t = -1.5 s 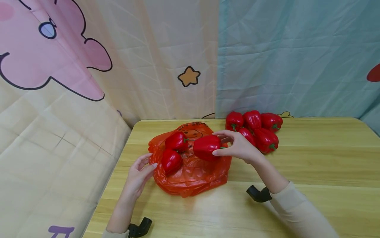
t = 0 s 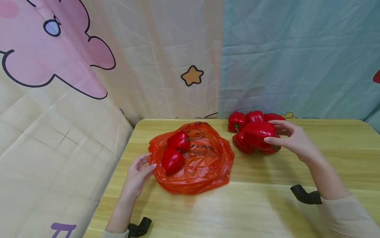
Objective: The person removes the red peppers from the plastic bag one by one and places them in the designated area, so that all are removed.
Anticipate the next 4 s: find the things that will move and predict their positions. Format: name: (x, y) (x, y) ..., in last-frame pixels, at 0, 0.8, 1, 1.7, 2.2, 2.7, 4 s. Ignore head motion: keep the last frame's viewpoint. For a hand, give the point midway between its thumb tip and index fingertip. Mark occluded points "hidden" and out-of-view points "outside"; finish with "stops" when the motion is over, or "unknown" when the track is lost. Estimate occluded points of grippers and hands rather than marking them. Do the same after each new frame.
red bell pepper: (259, 136) (281, 136) (287, 137) (299, 141) (304, 144) (298, 145) (295, 141)
right hand: (268, 130) (290, 132) (296, 132) (308, 136) (311, 140) (305, 141) (300, 136)

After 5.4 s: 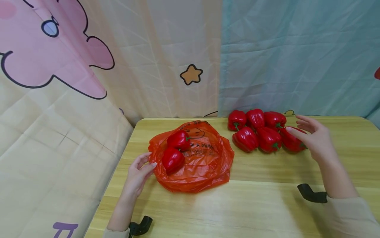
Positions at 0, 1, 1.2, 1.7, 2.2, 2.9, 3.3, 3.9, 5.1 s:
right hand: (293, 121) (228, 122) (217, 127) (190, 142) (180, 146) (173, 143) (171, 145) (170, 149) (172, 164)

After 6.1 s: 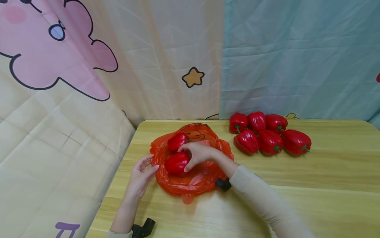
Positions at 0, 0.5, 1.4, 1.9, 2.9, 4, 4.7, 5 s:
red bell pepper: (178, 163) (183, 159) (202, 149) (218, 145) (243, 155) (251, 165) (248, 164) (247, 163)
right hand: (180, 162) (185, 158) (206, 150) (223, 146) (249, 156) (256, 164) (254, 162) (254, 162)

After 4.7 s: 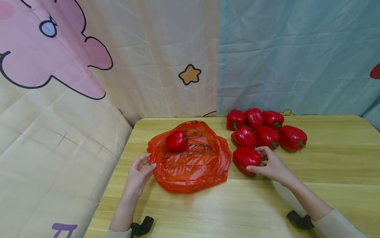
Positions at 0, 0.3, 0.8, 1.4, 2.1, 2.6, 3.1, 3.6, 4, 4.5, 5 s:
right hand: (252, 159) (252, 159) (254, 154) (247, 141) (223, 130) (205, 129) (194, 129) (184, 133) (181, 135) (179, 138) (176, 140)

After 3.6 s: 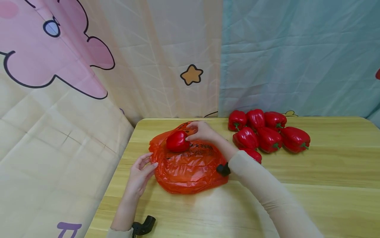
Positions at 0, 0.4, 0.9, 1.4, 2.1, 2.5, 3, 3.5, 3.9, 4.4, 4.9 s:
red bell pepper: (178, 141) (178, 142) (177, 141) (176, 143) (175, 144) (176, 145) (177, 146) (181, 146) (185, 145) (192, 142) (200, 140)
right hand: (185, 134) (182, 136) (180, 138) (177, 141) (176, 142) (177, 143) (177, 143) (183, 144) (187, 143) (195, 140) (206, 138)

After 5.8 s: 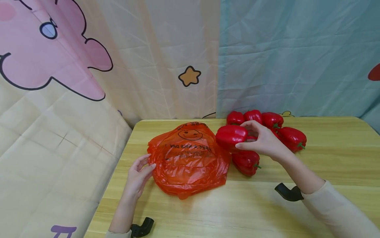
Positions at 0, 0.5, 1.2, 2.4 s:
red bell pepper: (232, 138) (249, 141) (273, 150) (282, 164)
right hand: (239, 137) (258, 138) (282, 148) (292, 163)

